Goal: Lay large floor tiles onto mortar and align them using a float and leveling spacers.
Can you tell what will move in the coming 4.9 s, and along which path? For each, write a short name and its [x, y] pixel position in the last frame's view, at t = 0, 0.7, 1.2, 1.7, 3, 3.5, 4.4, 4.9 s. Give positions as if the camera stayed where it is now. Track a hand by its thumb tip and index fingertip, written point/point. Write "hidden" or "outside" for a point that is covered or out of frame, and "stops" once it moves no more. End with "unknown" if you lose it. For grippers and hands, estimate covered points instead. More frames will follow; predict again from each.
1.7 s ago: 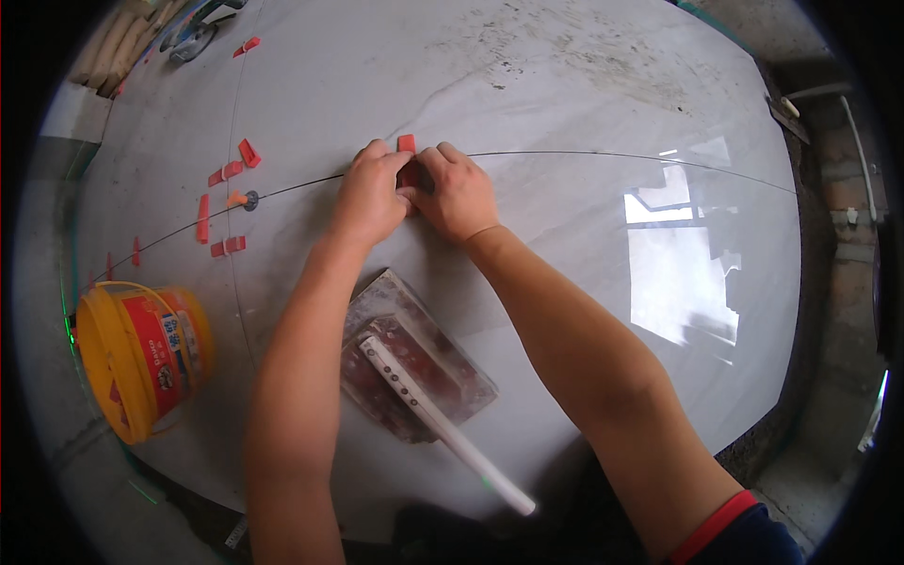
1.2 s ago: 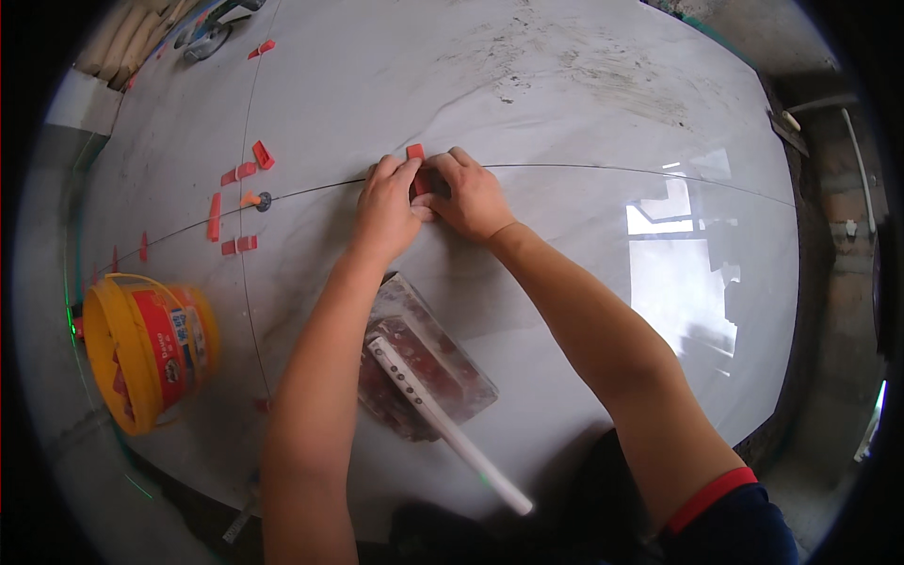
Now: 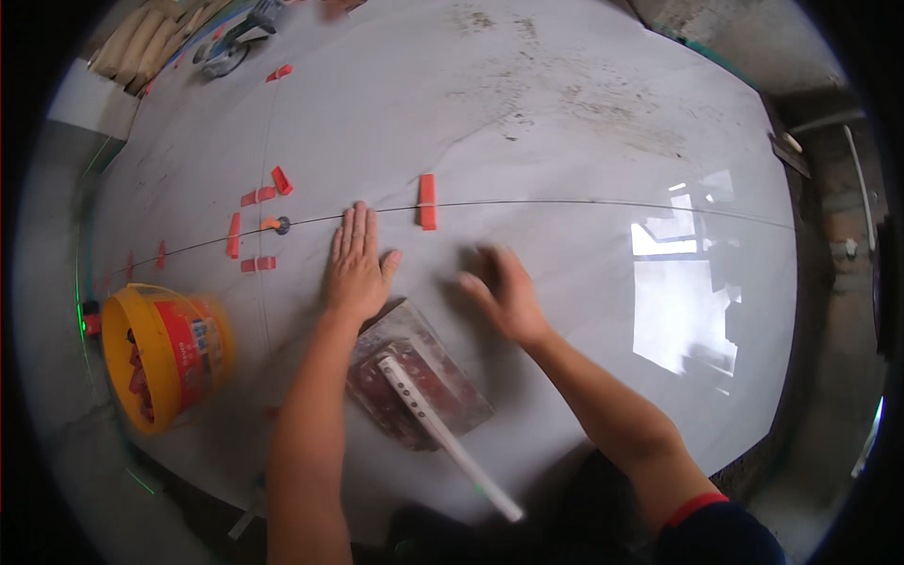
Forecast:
tile float with white handle: [417, 381] [510, 352] [484, 96] [460, 118] [476, 109] stops
left hand: [396, 252]/[367, 210] [377, 256]/[356, 215] [403, 257]/[382, 213] [406, 262]/[385, 219] [397, 262]/[375, 218] [386, 171]/[352, 143] [383, 249]/[336, 221] [383, 258]/[348, 224]
right hand: [464, 280]/[482, 253] [573, 410]/[582, 418] [555, 118]/[575, 162] [524, 117]/[548, 159] [504, 162]/[504, 131] [459, 278]/[472, 226] [468, 257]/[494, 207] [476, 258]/[496, 209]

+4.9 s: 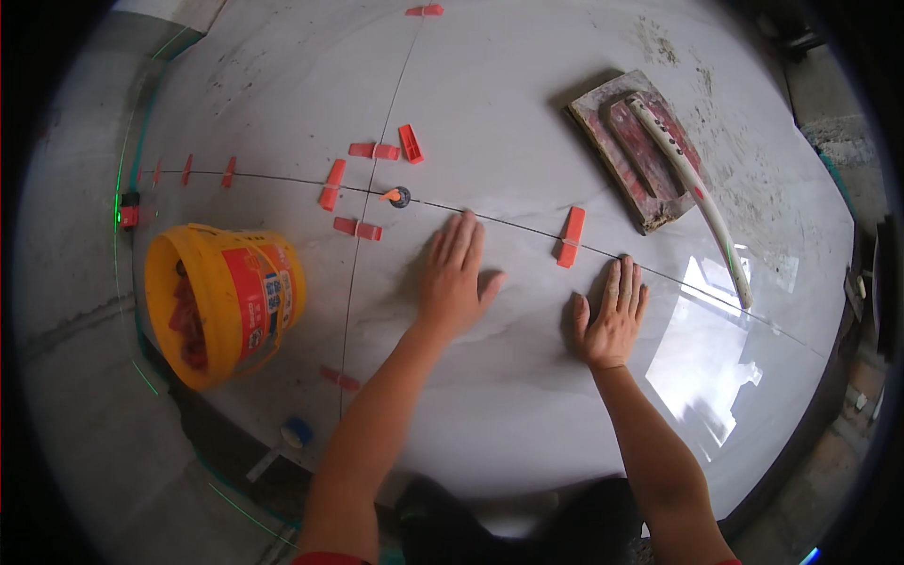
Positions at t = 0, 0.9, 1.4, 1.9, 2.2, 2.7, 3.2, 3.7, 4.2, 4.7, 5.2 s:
left hand: [496, 267]/[470, 219] [411, 230]/[412, 229] [421, 209]/[423, 218] [422, 214]/[423, 219] [421, 214]/[421, 221] [423, 212]/[424, 220] [424, 214]/[423, 220] [421, 211]/[421, 219] [424, 233]/[426, 236] [507, 250]/[459, 197] [397, 230]/[377, 201]

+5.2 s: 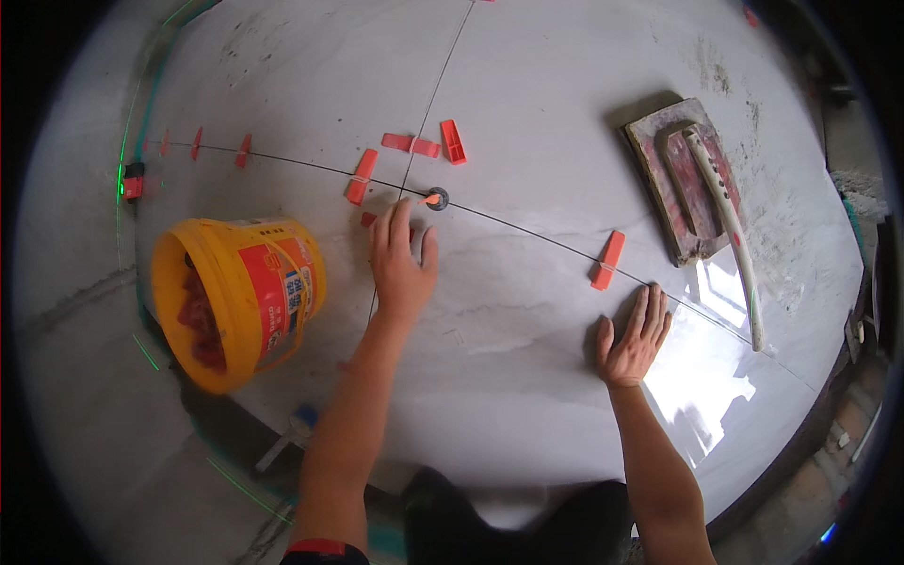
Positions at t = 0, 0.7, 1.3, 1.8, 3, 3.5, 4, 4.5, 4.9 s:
black and orange screw spacer: [435, 199] [433, 196] [452, 189] [451, 190] [436, 204] stops
left hand: [431, 232]/[412, 201] [423, 209]/[417, 189] [446, 179]/[424, 192] [444, 181]/[422, 196] [425, 296]/[412, 267] [531, 241]/[507, 187] [525, 299]/[521, 243] [480, 443]/[483, 414] [197, 312]/[195, 299]

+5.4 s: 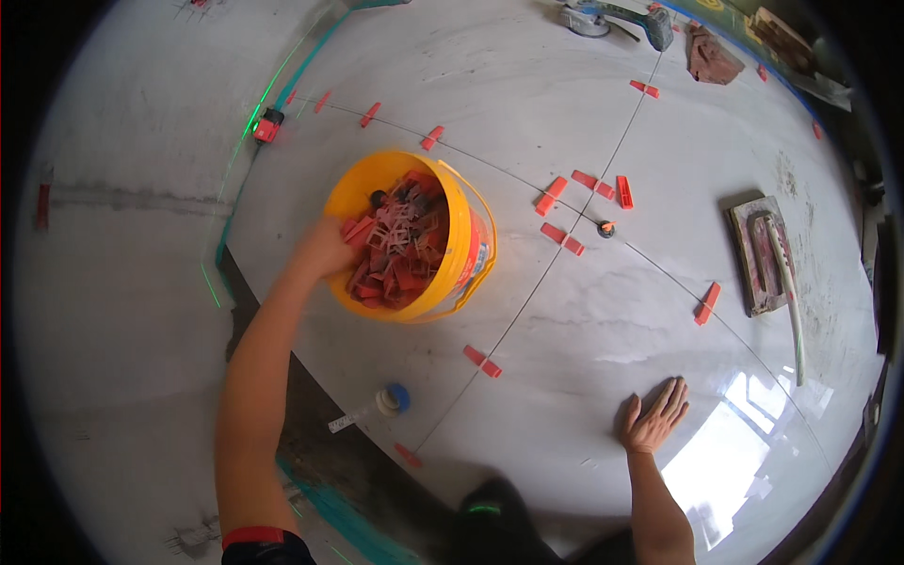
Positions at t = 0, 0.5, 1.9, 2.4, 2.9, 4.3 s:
red leveling wedge: [624, 191] [624, 191] [624, 191] [624, 191] [609, 189] [727, 452]
red leveling wedge: [359, 230] [452, 234] [762, 388] [766, 389] [762, 381] [759, 391]
red leveling wedge: hidden [432, 234] [697, 425] stops
red leveling wedge: hidden [445, 237] [696, 447] stops
left hand: [354, 252]/[346, 235] [453, 272]/[441, 227] [669, 469]/[683, 437] [675, 461]/[678, 433] [628, 221]/[606, 188] [762, 367]/[765, 366]
right hand: [641, 400]/[679, 381] [644, 402]/[677, 382] [755, 404]/[762, 396] [758, 399]/[766, 389] [752, 396]/[765, 384] [743, 405]/[775, 372]

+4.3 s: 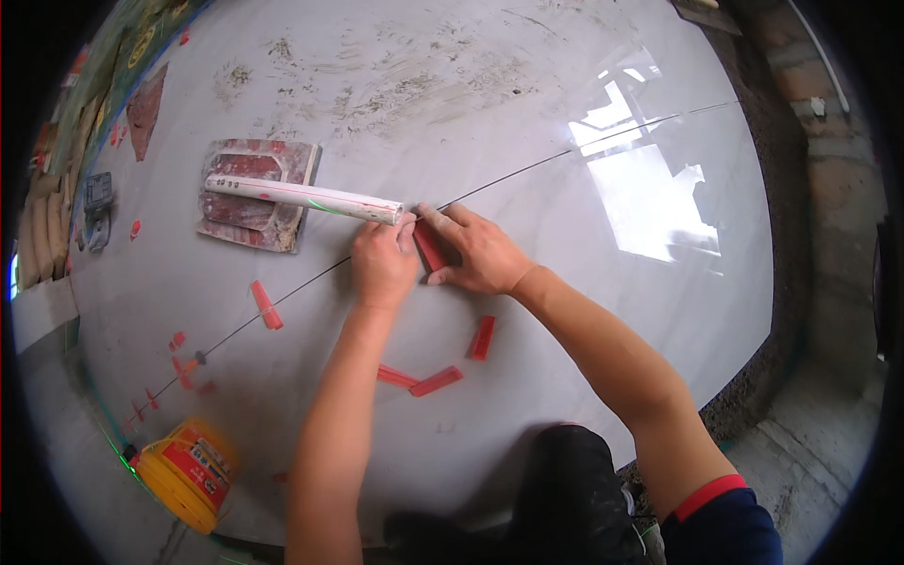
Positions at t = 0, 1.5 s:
red leveling wedge: [431, 247] [416, 222]
left hand: [406, 224]/[409, 216] [435, 259]/[415, 218]
right hand: [434, 284]/[423, 204] [427, 256]/[429, 224]

